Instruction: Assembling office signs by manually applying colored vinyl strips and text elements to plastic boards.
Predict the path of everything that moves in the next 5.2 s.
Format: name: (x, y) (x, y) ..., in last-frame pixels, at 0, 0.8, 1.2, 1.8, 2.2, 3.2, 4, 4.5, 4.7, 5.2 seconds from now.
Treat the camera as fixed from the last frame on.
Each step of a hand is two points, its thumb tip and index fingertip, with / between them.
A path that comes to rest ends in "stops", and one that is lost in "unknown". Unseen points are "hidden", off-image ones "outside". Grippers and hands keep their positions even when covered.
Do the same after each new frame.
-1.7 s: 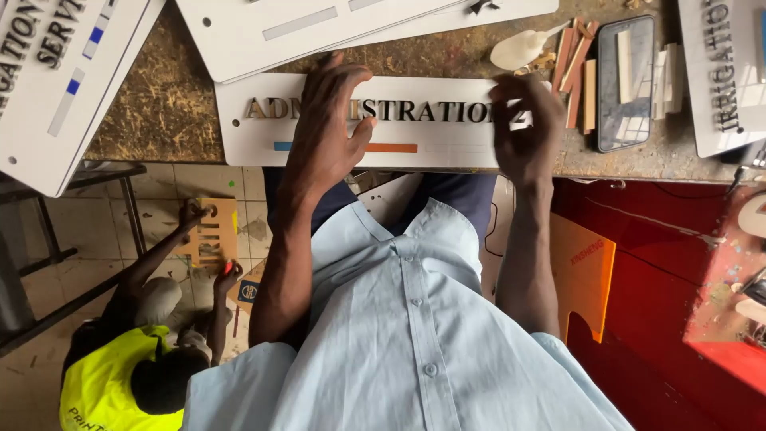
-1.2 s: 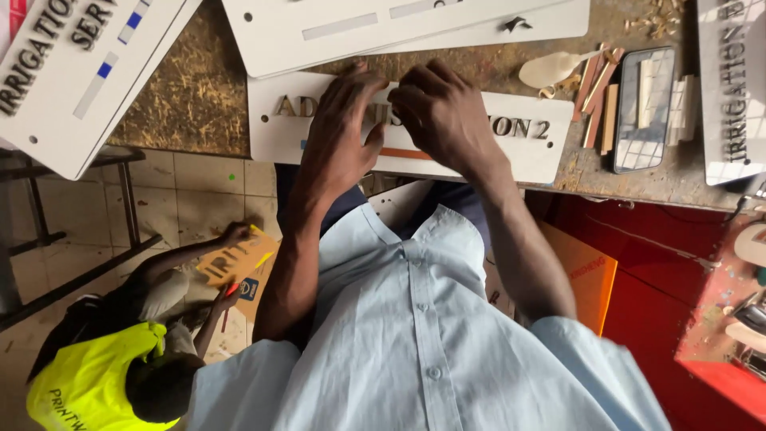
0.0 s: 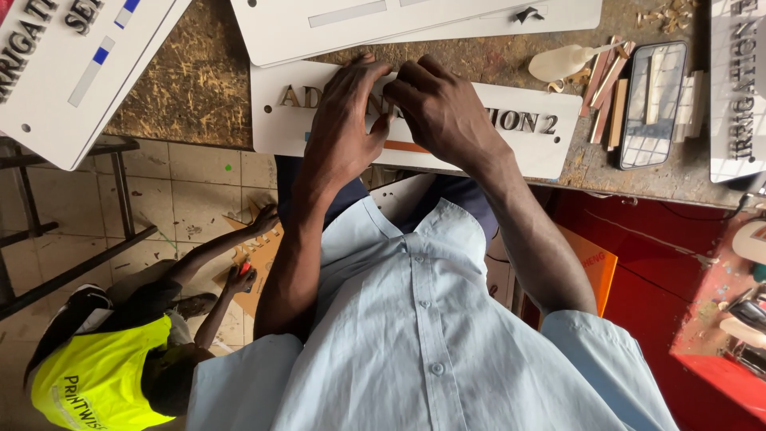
left hand: (392, 109)/(389, 69) (390, 113)/(390, 70) (391, 111)/(390, 71) (381, 115)/(391, 70) (387, 110)/(395, 73) (375, 120)/(389, 66) (380, 119)/(387, 58) (380, 115)/(386, 61) (376, 121)/(387, 64) (380, 111)/(391, 97)
right hand: (393, 96)/(395, 103) (405, 100)/(394, 102) (394, 101)/(396, 104) (485, 115)/(481, 115) (615, 77)/(598, 68) (392, 91)/(389, 96) (384, 90)/(388, 98) (382, 95)/(389, 99) (386, 98)/(393, 102) (398, 104)/(396, 100)

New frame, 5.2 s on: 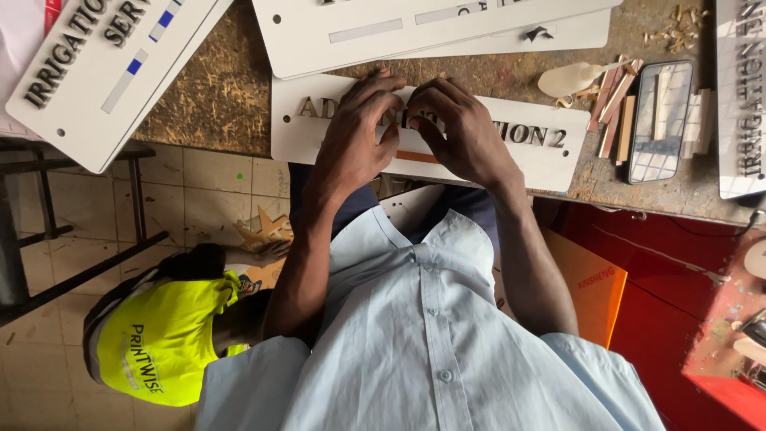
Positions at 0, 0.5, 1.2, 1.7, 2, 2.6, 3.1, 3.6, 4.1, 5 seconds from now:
brown backing paper scrap: hidden hidden (398, 106) (395, 118) (443, 123) (586, 104) hidden hidden hidden hidden
left hand: (393, 124)/(405, 110) (392, 121)/(400, 116) (385, 103)/(390, 110) (389, 114)/(390, 117) (404, 116)/(419, 101) (449, 124)/(460, 119) (446, 124)/(456, 119) (430, 124)/(438, 119) (382, 116)/(384, 101) (374, 125)/(366, 87)
right hand: (411, 117)/(410, 113) (420, 115)/(406, 107) (412, 117)/(402, 112) (392, 123)/(393, 121) (442, 129)/(441, 129) (595, 103)/(594, 107) (581, 127)/(565, 123) (602, 125)/(593, 110) (507, 135)/(500, 124) (379, 102)/(381, 114)

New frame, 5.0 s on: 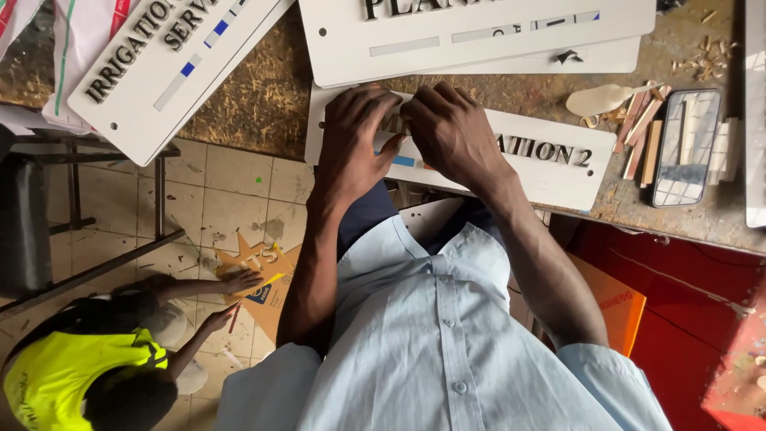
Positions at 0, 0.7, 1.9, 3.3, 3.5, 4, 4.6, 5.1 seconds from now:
brown backing paper scrap: hidden hidden hidden hidden (413, 135) (546, 129) (618, 118) hidden
left hand: (404, 136)/(400, 99) (406, 133)/(400, 102) (406, 138)/(399, 112) (404, 147)/(401, 113) (394, 146)/(399, 116) (410, 128)/(402, 115) (412, 122)/(403, 117) (407, 122)/(402, 117)
right hand: (412, 114)/(413, 125) (408, 118)/(412, 125) (407, 124)/(410, 130) (412, 128)/(416, 133) (419, 130)/(420, 133) (555, 136)/(554, 136) (628, 127)/(624, 122) (630, 136)/(630, 138)

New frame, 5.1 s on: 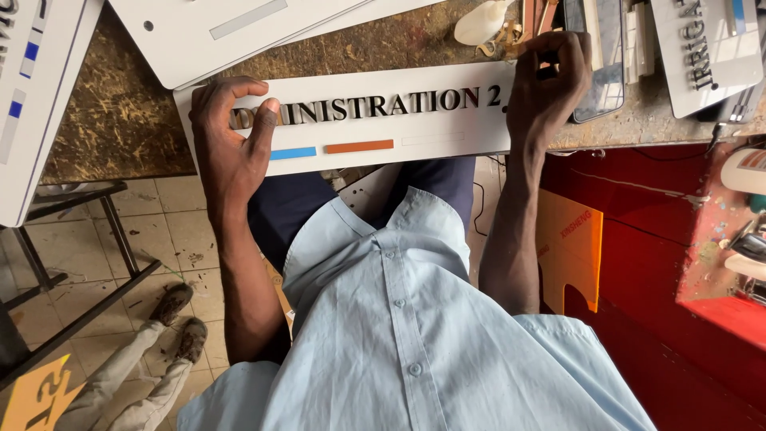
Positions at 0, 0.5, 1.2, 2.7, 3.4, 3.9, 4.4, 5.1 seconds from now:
left hand: (271, 101)/(266, 96) (264, 103)/(263, 98) (260, 127)/(254, 95) (284, 108)/(287, 95) (276, 109)/(278, 107) (268, 122)/(268, 98) (265, 115)/(266, 101) (253, 122)/(246, 87)
right hand: (532, 49)/(529, 52) (537, 45)/(537, 38) (312, 101)/(313, 101) (322, 103)/(320, 92) (311, 120)/(301, 106) (273, 112)/(269, 95) (274, 117)/(268, 106) (277, 114)/(274, 99)

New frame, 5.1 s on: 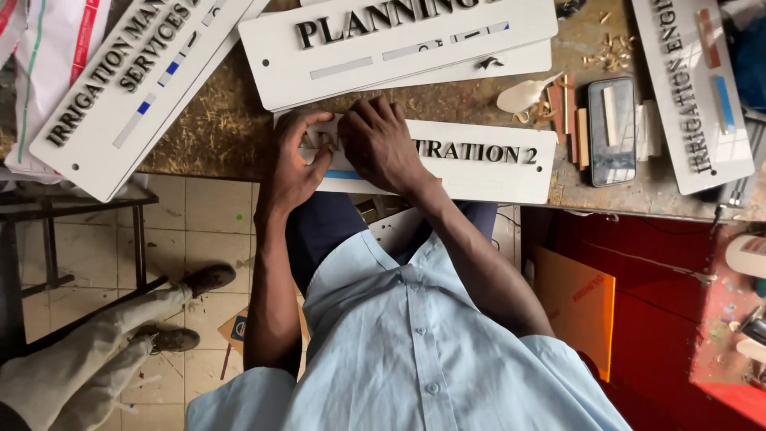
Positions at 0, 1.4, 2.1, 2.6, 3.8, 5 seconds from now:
yellow and grey utility knife: hidden hidden outside outside (665, 74) (495, 129)
left hand: (328, 146)/(331, 117) (333, 138)/(338, 116) outside outside (573, 79)/(579, 73) (442, 104)/(462, 92)
right hand: (346, 143)/(348, 130) (345, 138)/(344, 134) (648, 28)/(644, 20) outside (682, 102)/(670, 71) (506, 146)/(488, 138)

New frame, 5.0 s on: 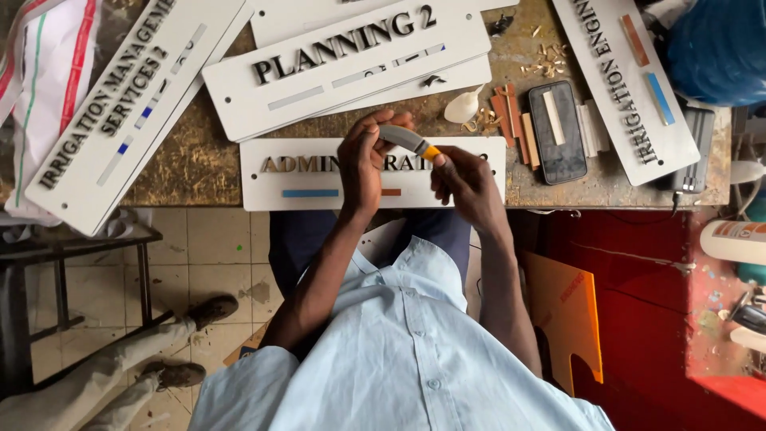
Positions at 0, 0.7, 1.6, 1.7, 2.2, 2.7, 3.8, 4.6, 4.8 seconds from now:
yellow and grey utility knife: (414, 142) (142, 53) hidden hidden hidden hidden hidden hidden hidden
brown backing paper scrap: (310, 164) (310, 164) (310, 164) (310, 164) hidden hidden (305, 172) (309, 157) (326, 151)
left hand: (374, 126)/(392, 113) (195, 159)/(178, 147) (271, 165)/(268, 155) (284, 168)/(279, 158) (301, 167)/(281, 146) (302, 166)/(283, 148) (304, 172)/(295, 170) (291, 173)/(290, 156) (290, 175)/(289, 157)
right hand: (437, 157)/(425, 152) (434, 143)/(475, 50) (354, 160)/(349, 156) (335, 161)/(333, 161) (299, 156)/(304, 158) (300, 155)/(309, 161) (317, 158)/(311, 168) (310, 157)/(315, 158) (326, 155)/(325, 155)

